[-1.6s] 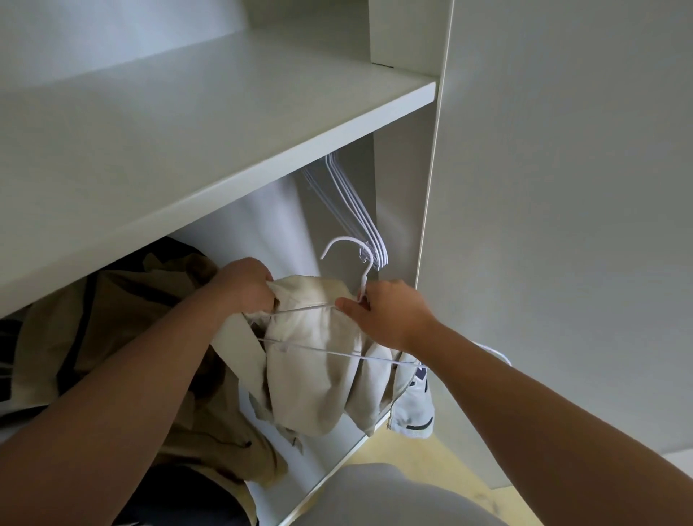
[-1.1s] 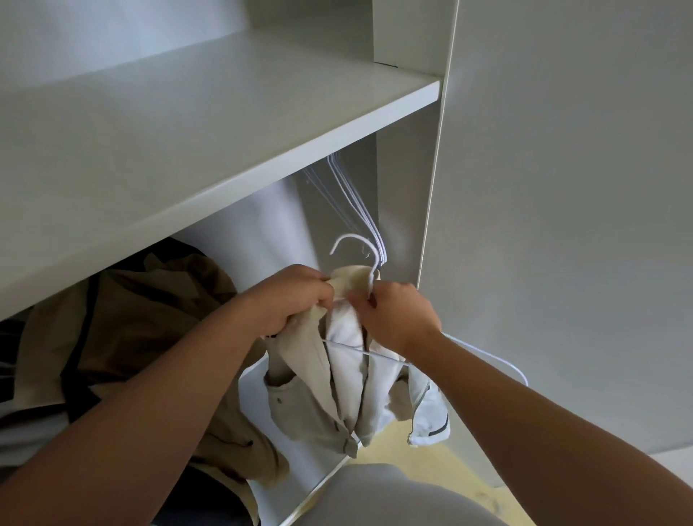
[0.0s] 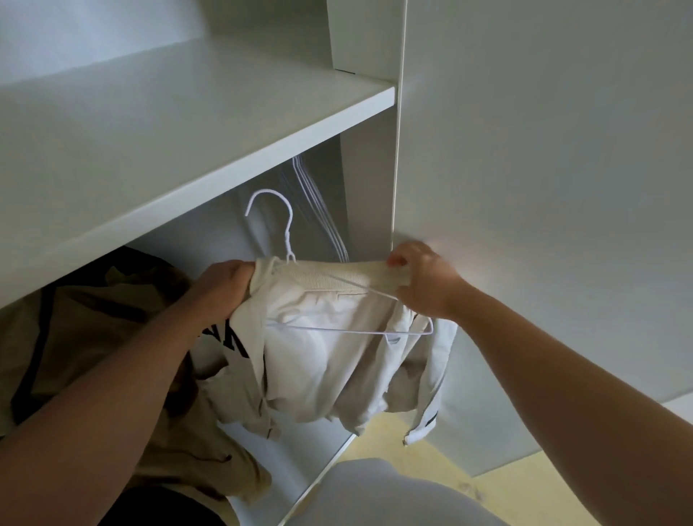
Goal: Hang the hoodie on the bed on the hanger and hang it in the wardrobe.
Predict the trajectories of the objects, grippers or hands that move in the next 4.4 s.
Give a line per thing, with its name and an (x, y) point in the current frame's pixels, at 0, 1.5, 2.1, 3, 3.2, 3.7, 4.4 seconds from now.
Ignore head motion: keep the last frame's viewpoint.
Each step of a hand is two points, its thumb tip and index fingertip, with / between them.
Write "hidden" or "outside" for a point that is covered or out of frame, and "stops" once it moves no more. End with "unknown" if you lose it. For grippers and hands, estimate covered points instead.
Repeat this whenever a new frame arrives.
cream jacket with black lettering: (319, 347) (365, 377) (424, 490) outside outside outside outside
white wire hanger: (298, 295) (346, 343) (400, 422) outside outside outside (604, 478)
left hand: (256, 261)/(254, 289) (337, 325)/(309, 337) (426, 400)/(362, 393) outside/(506, 507) outside/(532, 510) outside/(543, 501) (673, 483)/(565, 460)
right hand: (405, 289)/(389, 264) (411, 343)/(439, 333) (557, 468)/(558, 454) outside outside outside outside

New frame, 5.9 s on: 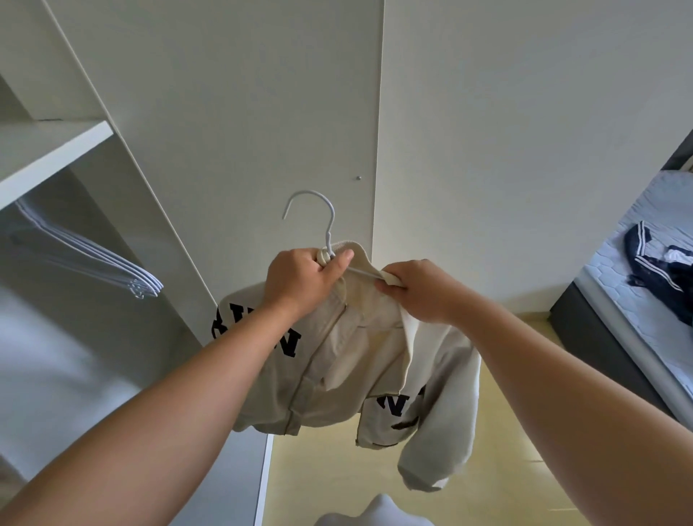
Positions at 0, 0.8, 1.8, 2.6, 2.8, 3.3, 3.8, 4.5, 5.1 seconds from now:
cream jacket with black lettering: (352, 352) (368, 345) (367, 350) (358, 377) (368, 363) (382, 351) (406, 346) (398, 345) (376, 358)
white wire hanger: (334, 277) (357, 270) (408, 276) (411, 293) (424, 288) (446, 282) (457, 277) (432, 281) (397, 289)
left hand: (348, 251)/(317, 285) (287, 284)/(291, 297) (300, 288)/(291, 312) (287, 386)/(299, 387) (290, 388)/(307, 391) (284, 380)/(298, 377) (254, 290)/(265, 281) (299, 291)/(312, 288) (357, 283)/(353, 278)
right hand: (379, 283)/(397, 298) (393, 257)/(393, 262) (397, 251)/(403, 271) (386, 269)/(404, 285) (412, 261)/(431, 280) (437, 256)/(455, 275) (450, 241)/(460, 267) (419, 254)/(436, 270) (395, 287)/(384, 268)

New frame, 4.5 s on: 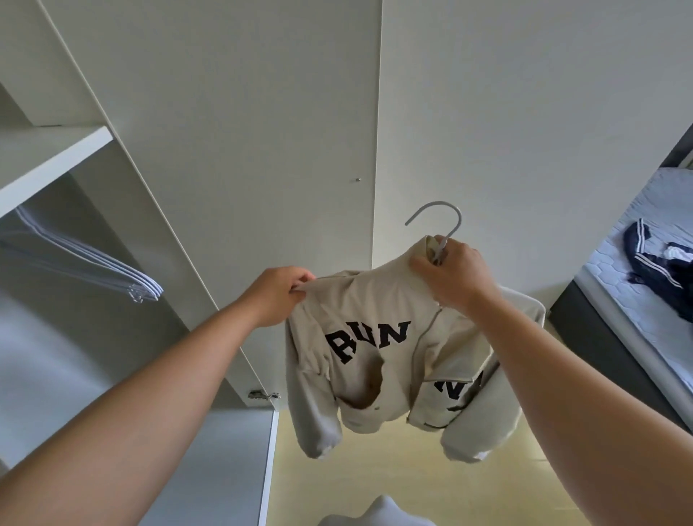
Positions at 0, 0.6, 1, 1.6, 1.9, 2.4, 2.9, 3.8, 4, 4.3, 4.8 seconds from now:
cream jacket with black lettering: (401, 347) (378, 360) (377, 361) (353, 355) (340, 376) (354, 362) (345, 355) (347, 347) (348, 347) (345, 346) (335, 344)
white wire hanger: (433, 282) (399, 290) (394, 279) (396, 278) (375, 288) (349, 276) (345, 269) (336, 277) (321, 283) (310, 271) (302, 269)
left hand: (300, 294)/(313, 291) (358, 285)/(355, 280) (345, 258)/(345, 264) (302, 274)/(311, 276) (353, 300)/(342, 278) (332, 273)/(325, 294) (328, 268)/(311, 284) (346, 257)/(309, 280) (337, 249)/(305, 283) (325, 237)/(288, 273) (319, 241)/(277, 270)
right hand: (420, 255)/(437, 271) (397, 289)/(385, 269) (386, 234)/(391, 270) (402, 227)/(394, 252) (368, 235)/(371, 263) (409, 254)/(407, 241) (425, 262)/(419, 251) (399, 269)/(406, 277) (388, 269)/(398, 279) (437, 295)/(411, 263) (465, 286)/(440, 284)

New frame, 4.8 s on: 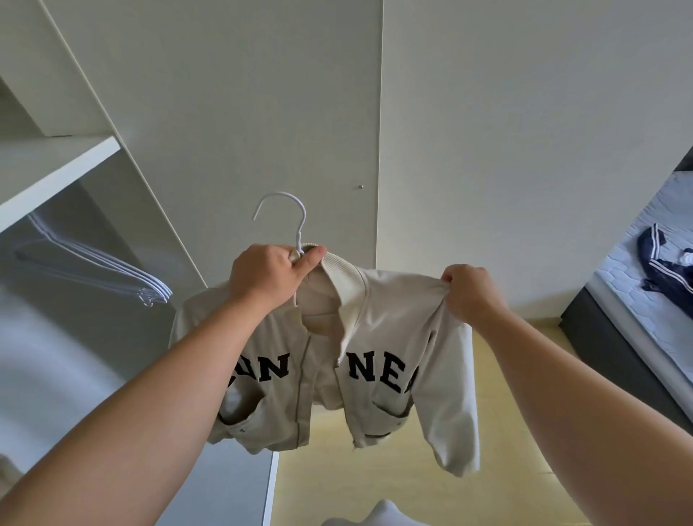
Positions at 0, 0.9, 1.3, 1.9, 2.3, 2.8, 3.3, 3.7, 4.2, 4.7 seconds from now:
cream jacket with black lettering: (336, 352) (327, 368) (308, 406) (195, 484) (150, 511) (24, 506) outside outside outside outside
white wire hanger: (303, 277) (310, 298) (228, 346) (33, 423) outside outside outside outside outside hidden
left hand: (320, 249)/(278, 277) (329, 266)/(284, 297) (233, 318)/(224, 346) (16, 389)/(56, 396) outside outside outside outside outside outside
right hand: (468, 294)/(443, 292) (362, 288)/(371, 292) (288, 338)/(306, 348) (132, 414)/(132, 419) (80, 472)/(69, 477) outside outside outside outside (71, 357)/(76, 376)

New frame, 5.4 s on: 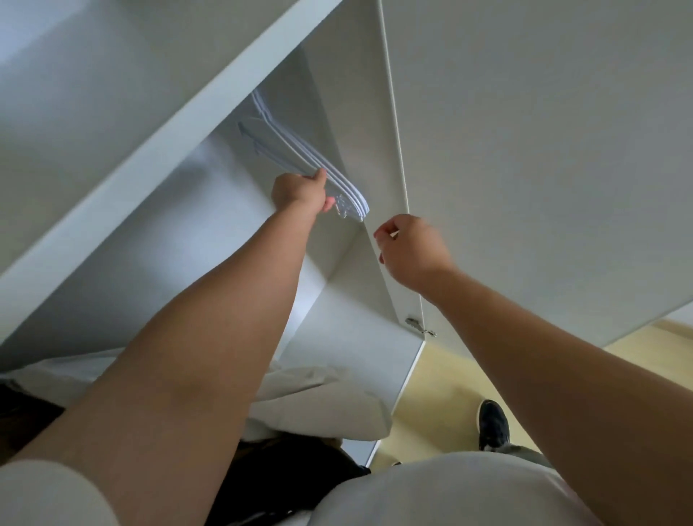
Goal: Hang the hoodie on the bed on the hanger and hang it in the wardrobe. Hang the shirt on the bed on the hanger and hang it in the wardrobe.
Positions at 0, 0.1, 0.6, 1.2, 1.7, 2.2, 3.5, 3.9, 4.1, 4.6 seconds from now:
white wire hanger: (295, 157) (296, 153) (302, 147) (282, 160) (345, 223) (594, 307) hidden hidden hidden hidden
left hand: (321, 173)/(322, 189) (322, 167)/(323, 183) (320, 164)/(321, 168) (320, 164)/(319, 172) (327, 178)/(360, 194) (629, 285)/(643, 311) unknown
right hand: (385, 230)/(380, 240) (383, 218)/(378, 229) (380, 197)/(377, 206) (367, 197)/(352, 197) (471, 292)/(458, 290) (650, 373)/(639, 366) unknown

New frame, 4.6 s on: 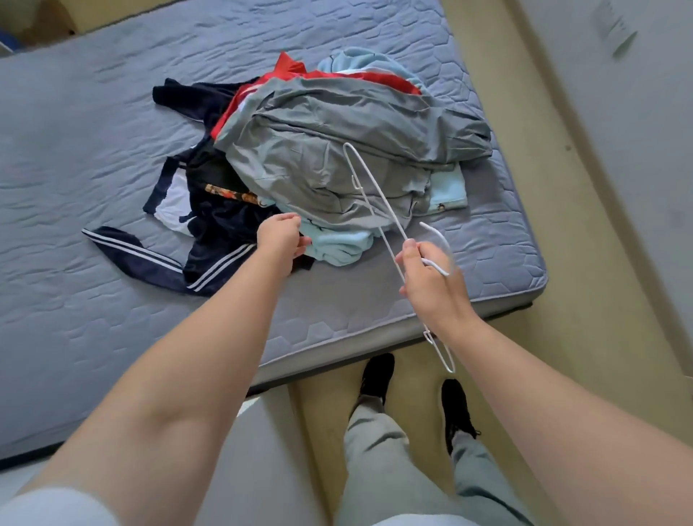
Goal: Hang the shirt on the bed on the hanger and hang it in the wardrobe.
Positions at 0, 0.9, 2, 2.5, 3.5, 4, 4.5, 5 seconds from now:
white wire hanger: (403, 255) (369, 222) (672, 366) outside hidden hidden hidden outside
gray shirt: (341, 146) (343, 148) (358, 230) (473, 281) (592, 326) (603, 306) (629, 278) (634, 276)
left hand: (294, 222)/(299, 217) (277, 174)/(284, 179) (546, 147)/(568, 80) unknown
right hand: (410, 241)/(400, 268) (374, 208)/(369, 233) (608, 346)/(624, 351) outside unknown

